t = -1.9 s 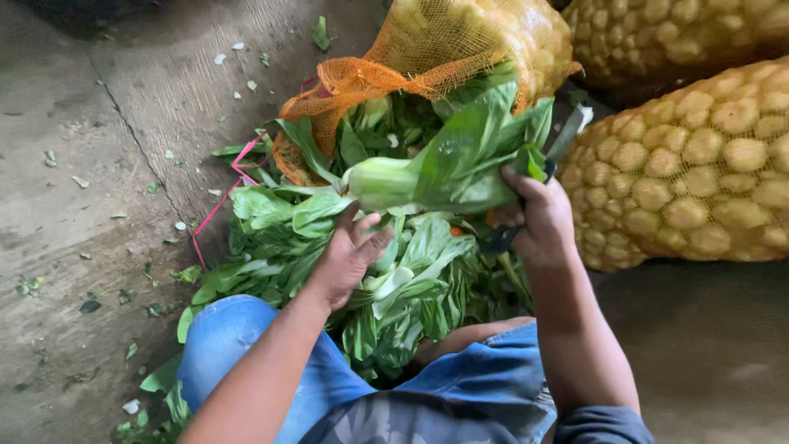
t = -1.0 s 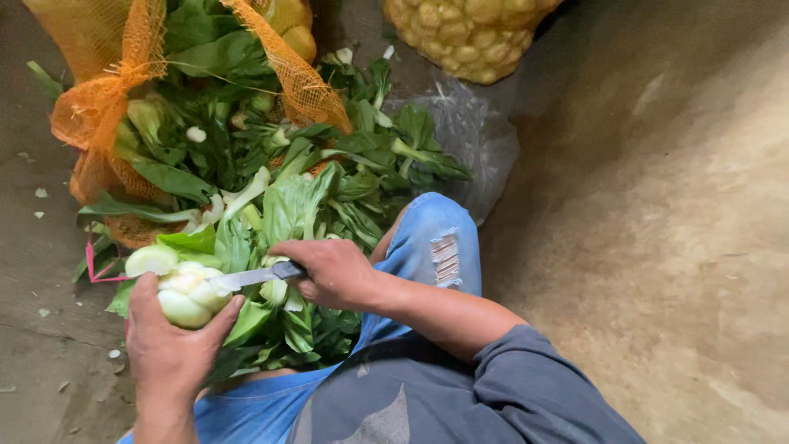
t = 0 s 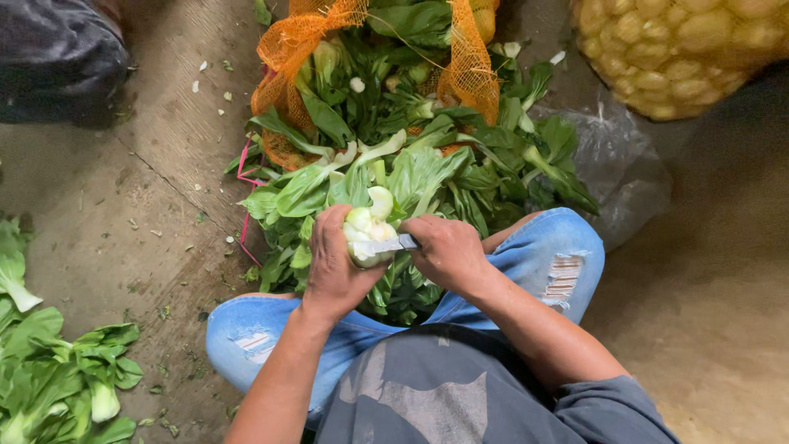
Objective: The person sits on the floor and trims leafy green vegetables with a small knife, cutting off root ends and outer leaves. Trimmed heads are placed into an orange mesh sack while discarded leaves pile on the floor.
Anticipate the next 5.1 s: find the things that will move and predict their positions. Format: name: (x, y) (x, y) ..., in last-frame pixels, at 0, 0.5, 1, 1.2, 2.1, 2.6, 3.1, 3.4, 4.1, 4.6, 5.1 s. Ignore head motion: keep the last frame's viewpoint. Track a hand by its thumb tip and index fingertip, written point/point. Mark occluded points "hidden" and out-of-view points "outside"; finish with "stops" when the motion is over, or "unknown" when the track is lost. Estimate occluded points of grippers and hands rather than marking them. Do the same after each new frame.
small knife with black handle: (388, 245) (412, 213) (373, 260) (387, 244) (453, 146) (493, 97) (427, 98) (363, 69) (339, 70) (352, 140) (370, 241)
large bok choy head: (369, 237) (371, 256) (355, 253) (359, 254) (172, 272) hidden hidden hidden hidden hidden hidden
bok choy head: hidden hidden hidden hidden hidden hidden hidden hidden (346, 98) (325, 202) (349, 241)
left hand: (388, 258)/(348, 208) (395, 283)/(350, 225) (381, 277)/(336, 222) (384, 281)/(337, 222) (100, 304)/(125, 275) (85, 406)/(98, 384) unknown
right hand: (413, 247)/(403, 231) (428, 225)/(426, 221) (404, 257)/(391, 240) (408, 247)/(395, 232) (433, 159)/(434, 152) (481, 115)/(492, 109) (437, 103)/(443, 98) (368, 73)/(372, 65) (339, 109)/(341, 68) (338, 218)/(333, 156) (397, 241)/(374, 215)

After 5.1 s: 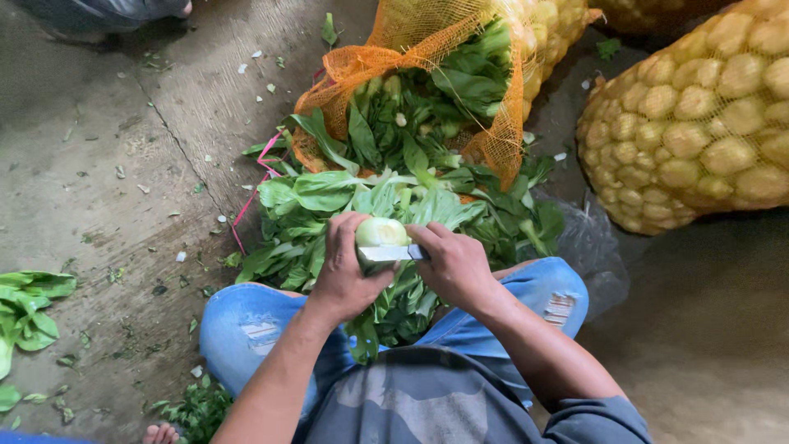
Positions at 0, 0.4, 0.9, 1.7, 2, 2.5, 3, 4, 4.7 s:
small knife with black handle: (396, 253) (400, 262) (433, 251) (433, 214) (444, 200) (437, 192) (412, 216) (406, 243) (421, 233)
bok choy head: (380, 247) (385, 259) (380, 260) (400, 251) (402, 252) (386, 242) (382, 225) (384, 239) (388, 250)
left hand: (395, 265)/(364, 216) (396, 281)/(372, 232) (382, 278)/(375, 217) (372, 231)/(390, 216) (376, 233)/(398, 217) (386, 239)/(385, 210) (395, 239)/(370, 204) (396, 262)/(379, 215) (400, 278)/(387, 228)
right hand: (420, 260)/(407, 230) (425, 263)/(415, 242) (412, 275)/(405, 229) (408, 244)/(402, 200) (415, 242)/(405, 205) (419, 238)/(411, 202) (403, 247)/(399, 194) (426, 252)/(412, 224) (432, 240)/(424, 225)

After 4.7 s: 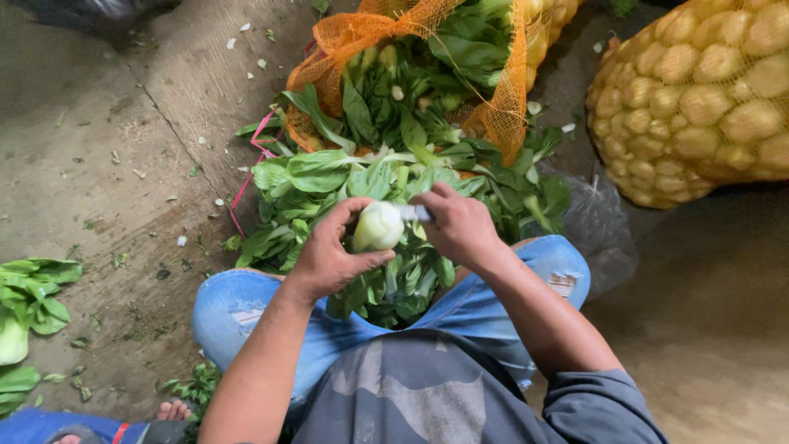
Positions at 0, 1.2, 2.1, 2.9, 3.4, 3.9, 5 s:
small knife with black handle: (413, 212) (465, 156) (346, 118) (397, 121) (369, 91) (344, 63) (437, 226)
bok choy head: (377, 231) (36, 339) hidden hidden hidden hidden hidden
loose bok choy leaf: hidden hidden hidden (351, 130) (335, 168) (335, 168) hidden
left hand: (389, 260)/(376, 207) (35, 357)/(46, 346) (293, 211)/(265, 179) (295, 198)/(280, 170) (311, 215)/(298, 187) (356, 180)/(355, 156) (375, 212)/(334, 162)
right hand: (425, 219)/(416, 203) (463, 173)/(472, 171) (360, 122)/(370, 96) (398, 141)/(394, 133) (333, 130)/(339, 121) (360, 87)/(362, 88) (437, 236)/(432, 212)

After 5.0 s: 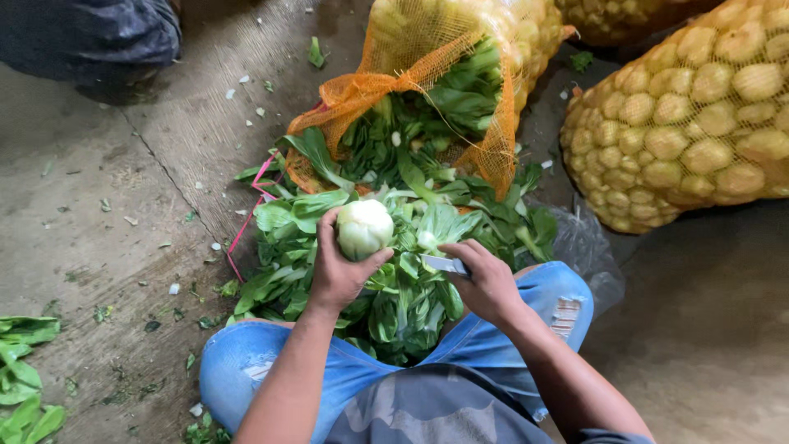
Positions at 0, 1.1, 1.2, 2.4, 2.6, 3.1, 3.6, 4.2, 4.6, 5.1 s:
small knife with black handle: (446, 264) (443, 243) (445, 249) (421, 254) (409, 250) (438, 234) (418, 268) (434, 243) (426, 278) (444, 248)
bok choy head: (364, 231) (380, 254) (378, 249) (371, 255) (382, 253) (377, 259) (384, 273) (396, 280) (397, 251) (415, 243)
left hand: (389, 253)/(348, 208) (395, 278)/(363, 225) (394, 278)/(354, 217) (377, 279)/(368, 230) (391, 274)/(371, 227) (389, 282)/(376, 230) (380, 295)/(379, 233) (388, 308)/(383, 235) (400, 282)/(387, 223) (417, 264)/(414, 221)
right hand: (447, 273)/(441, 251) (442, 250)/(446, 249) (435, 261)/(434, 247) (430, 278)/(415, 239) (400, 276)/(404, 226) (422, 253)/(415, 237) (436, 274)/(419, 249) (450, 261)/(444, 252) (402, 298)/(407, 245) (422, 276)/(423, 228)

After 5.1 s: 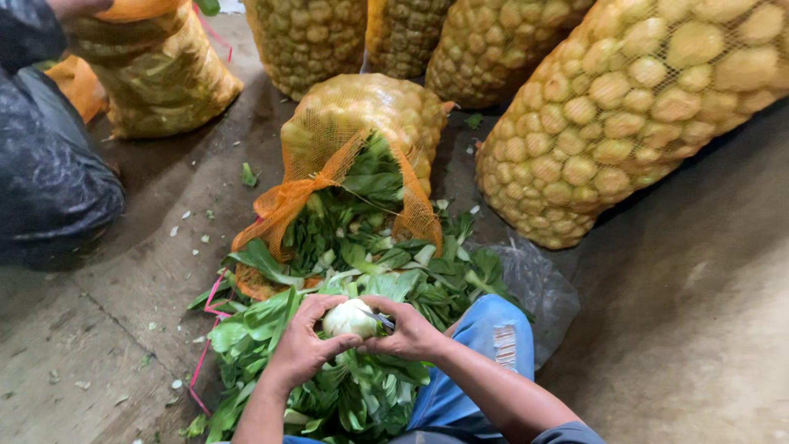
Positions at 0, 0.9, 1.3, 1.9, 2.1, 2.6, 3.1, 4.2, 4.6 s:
small knife with black handle: (378, 318) (375, 320) (394, 325) (358, 338) (365, 333) (398, 283) (332, 342) (369, 293) (382, 310)
bok choy head: (350, 322) (332, 316) (335, 313) (343, 331) (346, 335) (314, 334) (322, 340) (300, 348) (210, 365)
left hand: (356, 341)/(345, 301) (348, 325)/(330, 296) (360, 328)/(314, 289) (367, 348)/(326, 304) (372, 353)/(328, 309) (345, 341)/(302, 312) (345, 351)/(309, 318) (276, 339)/(260, 315) (157, 369)/(165, 341)
right hand: (363, 351)/(355, 305) (359, 341)/(358, 304) (412, 326)/(392, 297) (382, 336)/(362, 310) (386, 330)/(369, 310) (400, 305)/(397, 296) (336, 360)/(324, 331) (373, 309)/(376, 296) (365, 296)/(364, 310)

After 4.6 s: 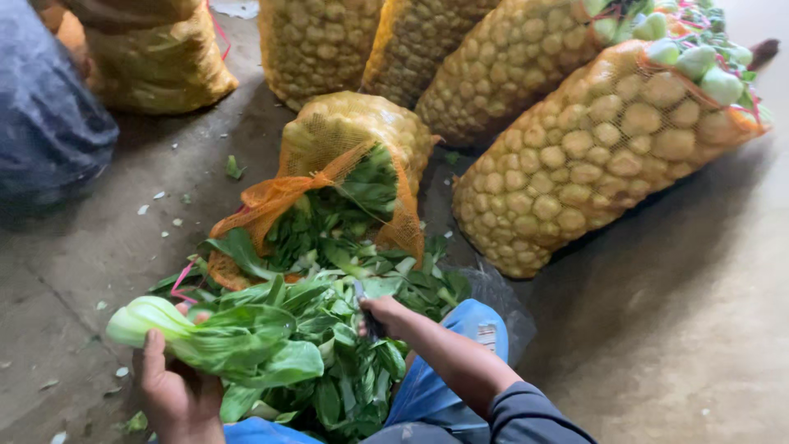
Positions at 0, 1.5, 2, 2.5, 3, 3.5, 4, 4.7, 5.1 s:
small knife with black handle: (366, 311) (340, 222) (293, 220) (320, 193) (384, 256) (371, 299) (315, 319) (345, 290) (323, 301)
bok choy head: hidden hidden hidden (307, 230) (312, 279) (294, 298) (297, 301) (297, 308) (294, 311)
left hand: (150, 333)/(159, 307) outside (235, 297)/(211, 279) (267, 291)/(253, 280) (283, 281)/(290, 265) (313, 308)/(286, 281) (321, 316)/(280, 281) (323, 319)/(282, 288) (311, 328)/(278, 292)
right hand: (352, 295)/(349, 309) (340, 240)/(345, 232) (285, 234)/(309, 217) (322, 217)/(324, 219) (370, 302)/(360, 284) (365, 311)/(364, 296) (336, 325)/(324, 306) (355, 303)/(352, 296) (313, 322)/(307, 285)

